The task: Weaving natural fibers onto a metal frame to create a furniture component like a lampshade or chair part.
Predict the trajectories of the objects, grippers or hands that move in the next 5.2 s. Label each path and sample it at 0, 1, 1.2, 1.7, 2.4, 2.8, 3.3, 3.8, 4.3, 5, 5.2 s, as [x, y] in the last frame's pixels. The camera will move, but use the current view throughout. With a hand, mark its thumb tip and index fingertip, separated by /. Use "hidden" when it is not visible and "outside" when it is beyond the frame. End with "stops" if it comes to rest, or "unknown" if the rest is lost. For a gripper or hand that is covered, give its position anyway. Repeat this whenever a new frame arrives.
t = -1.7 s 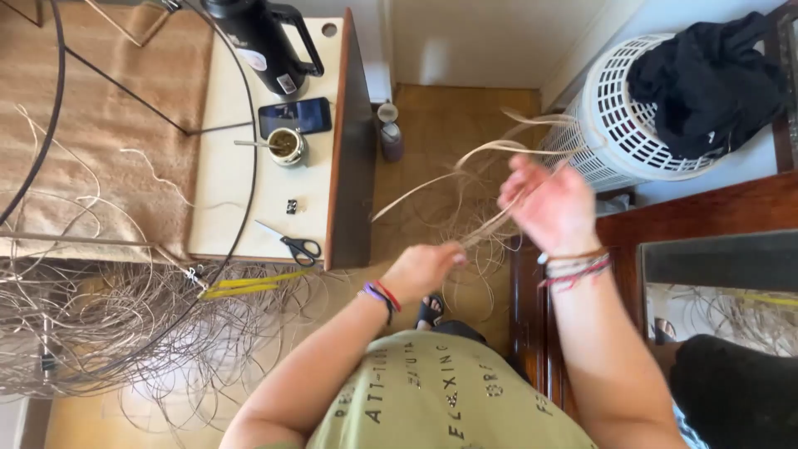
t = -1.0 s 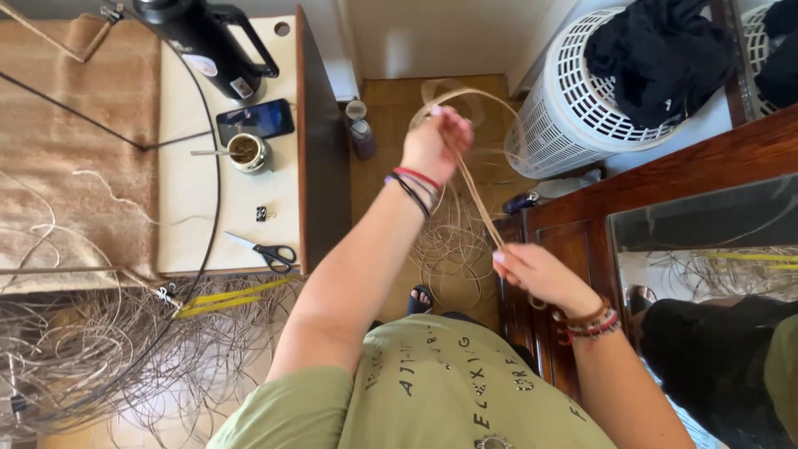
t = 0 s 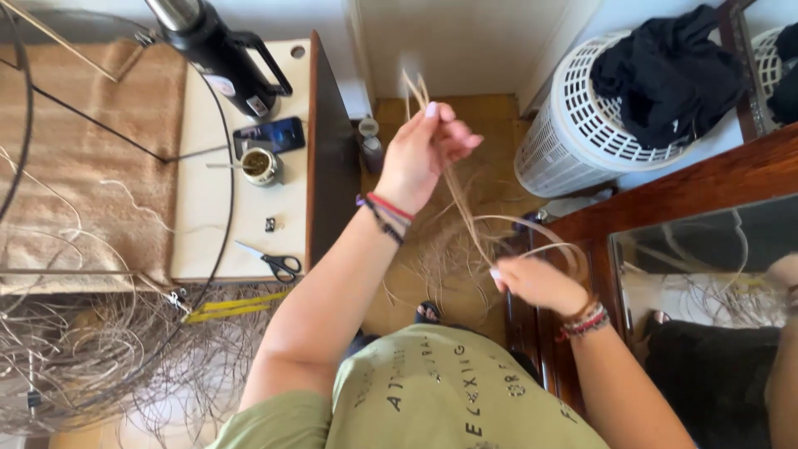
long tan fiber cord: [471, 227] [489, 299] [484, 265] [485, 295] [432, 230] [476, 264] [455, 232] [480, 209] [495, 237] [487, 236] [483, 235]
left hand: [431, 107]/[450, 116] [412, 147]/[425, 154] [478, 243]/[492, 237] [427, 162]/[446, 163] [389, 160]/[414, 163] [461, 230]/[465, 244] [383, 125]/[409, 117] [468, 198]/[486, 186] [473, 268]/[475, 277] [481, 271]/[475, 279] [475, 243]/[474, 209]
right hand: [499, 274]/[503, 290] [508, 217]/[477, 226] [522, 181]/[481, 188] [489, 223]/[454, 229] [466, 236]/[446, 242] [488, 197]/[452, 203] [482, 237]/[468, 258] [483, 229]/[466, 250] [499, 187]/[467, 190] [489, 194]/[457, 193] [487, 204]/[466, 223]

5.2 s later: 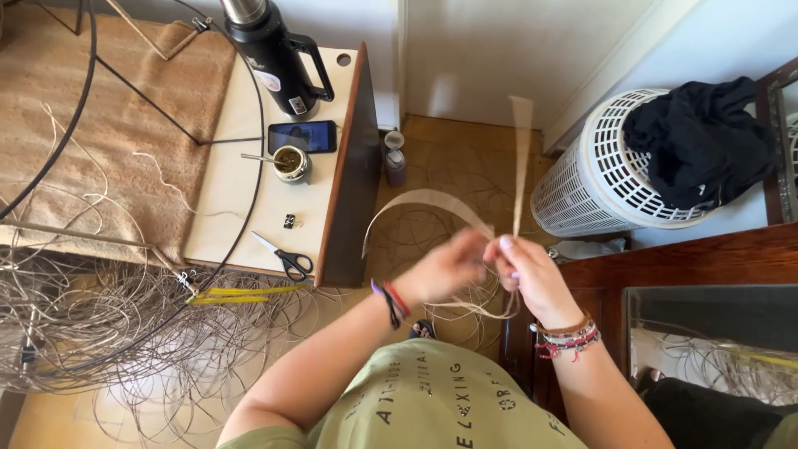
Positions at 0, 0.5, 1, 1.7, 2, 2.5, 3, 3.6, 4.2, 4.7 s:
long tan fiber cord: [499, 268] [458, 247] [443, 231] [463, 242] [465, 249] [482, 259] [425, 255] [332, 258] [203, 356] [127, 391]
left hand: [490, 275]/[494, 241] [449, 198]/[469, 207] [385, 154]/[407, 164] [448, 208]/[464, 197] [448, 210]/[463, 202] [479, 259]/[477, 252] [374, 289]/[351, 237] [209, 331]/[209, 317] [67, 412]/[59, 425] [48, 445]/[82, 412]
right hand: [507, 239]/[483, 254] [468, 265]/[459, 281] [485, 270]/[471, 285] [483, 262]/[469, 275] [485, 264]/[470, 275] [491, 253]/[486, 262] [476, 250]/[470, 249] [415, 253]/[415, 255] [286, 338]/[289, 342] [166, 398]/[170, 395]

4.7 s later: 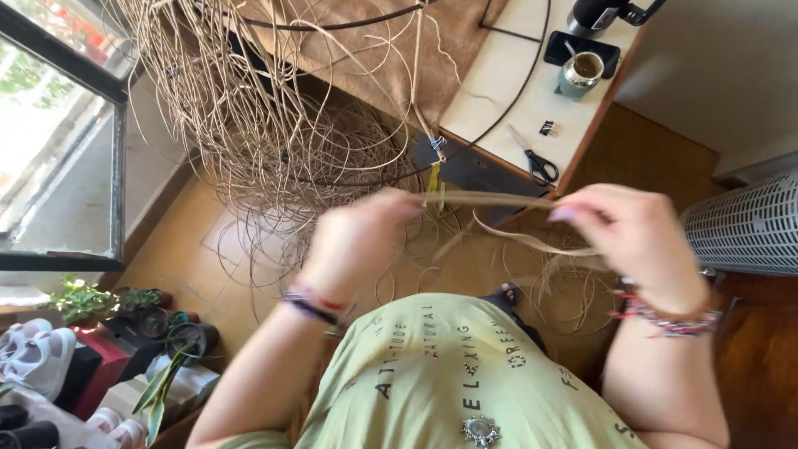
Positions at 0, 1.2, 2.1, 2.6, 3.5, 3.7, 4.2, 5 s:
long tan fiber cord: [499, 200] [473, 209] [451, 204] [438, 211] [449, 175] [458, 146] [437, 99] outside
left hand: [388, 222]/[416, 208] [413, 224]/[424, 215] [328, 219]/[340, 201] [356, 217]/[355, 219] [404, 177]/[404, 180] [416, 144]/[413, 150] [398, 101]/[398, 106] outside
right hand: [563, 214]/[554, 215] [514, 221]/[504, 223] [510, 217]/[508, 221] [512, 216]/[513, 225] [485, 177]/[475, 176] [492, 157]/[493, 159] [479, 113]/[480, 114] outside

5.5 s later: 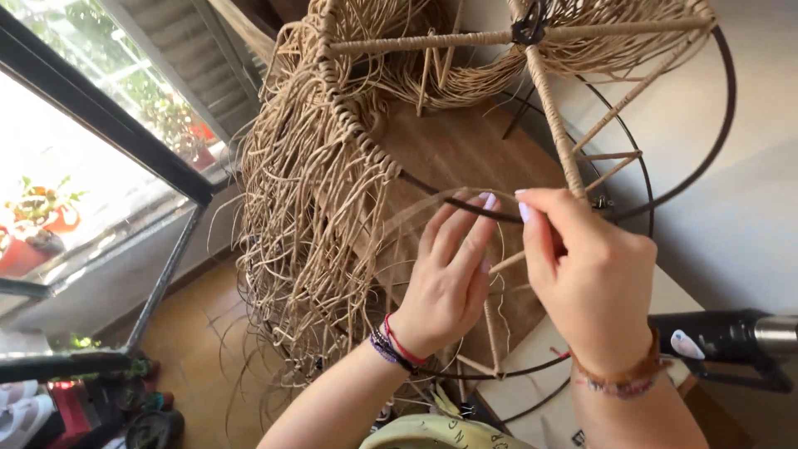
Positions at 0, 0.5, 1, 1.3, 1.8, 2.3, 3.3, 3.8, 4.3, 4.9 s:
long tan fiber cord: [455, 193] [531, 262] [538, 269] [525, 262] [516, 274] [516, 265] [474, 271] [479, 275] [471, 273] [454, 280]
left hand: [479, 258]/[497, 212] [497, 283]/[478, 291] [538, 261]/[524, 256] [520, 253]/[514, 268] [529, 308]/[505, 285] [522, 253]/[513, 248] [449, 316]/[455, 304] [458, 272]/[467, 281] [470, 302]/[454, 227] [388, 337]/[379, 358]
right hand: [536, 204]/[522, 197] [524, 303]/[520, 280] [519, 303]/[525, 312] [505, 309]/[521, 320] [524, 304]/[516, 302] [505, 298]/[494, 298] [487, 295]/[470, 301] [499, 288]/[486, 293] [488, 298]/[473, 302] [480, 292]/[465, 298]

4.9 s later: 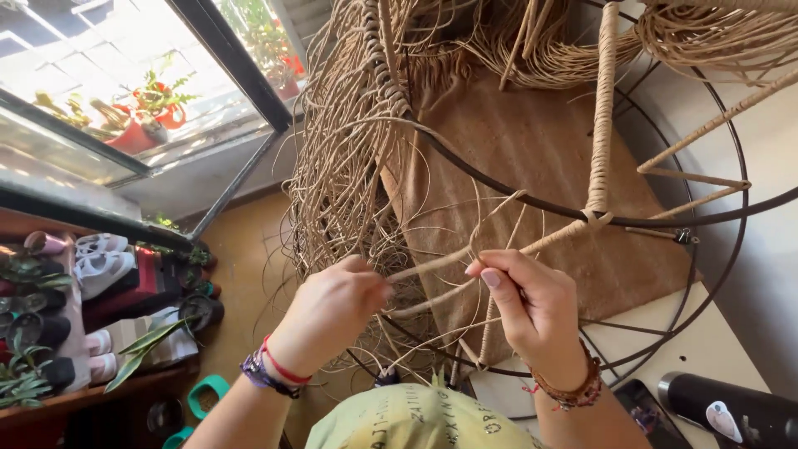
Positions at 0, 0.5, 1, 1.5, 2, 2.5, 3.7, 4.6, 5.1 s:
long tan fiber cord: [469, 253] [473, 251] [476, 252] [476, 248] [495, 262] [502, 250] [492, 258] [478, 261] [481, 261]
left hand: [389, 288]/[376, 305] [409, 283]/[393, 285] [459, 278]/[458, 266] [476, 266]/[445, 274] [493, 286]/[479, 287] [507, 269]/[480, 271] [494, 289]/[479, 274] [416, 323]/[389, 326] [429, 325]/[420, 328]
right hand: [488, 271]/[471, 273] [495, 269]/[482, 265] [504, 265]/[487, 261] [490, 277]/[473, 267] [515, 276]/[495, 274] [517, 281]/[516, 263] [514, 272]/[504, 267] [508, 265]/[500, 259] [499, 263]/[497, 249]

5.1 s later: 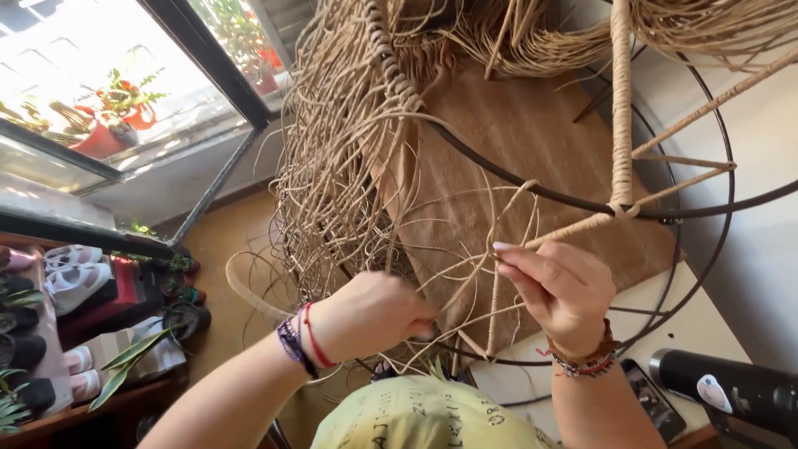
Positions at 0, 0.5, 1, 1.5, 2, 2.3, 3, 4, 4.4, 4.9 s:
long tan fiber cord: [481, 261] [485, 261] [482, 245] [490, 245] [488, 246] [491, 242] [482, 252] [479, 234] [483, 225] [494, 225]
left hand: [432, 328]/[422, 331] [406, 316]/[386, 322] [428, 285]/[406, 296] [414, 282]/[410, 290] [417, 283]/[407, 292] [485, 266]/[478, 270] [403, 278]/[396, 287] [480, 260]/[448, 259] [457, 233]/[445, 277] [419, 170]/[425, 221]
right hand: [501, 262]/[499, 248] [510, 260]/[504, 252] [514, 252]/[500, 246] [518, 251]/[504, 248] [513, 256]/[502, 248] [506, 251]/[491, 245] [509, 253]/[495, 253] [493, 261]/[486, 254] [508, 271]/[514, 260] [530, 267]/[523, 255]

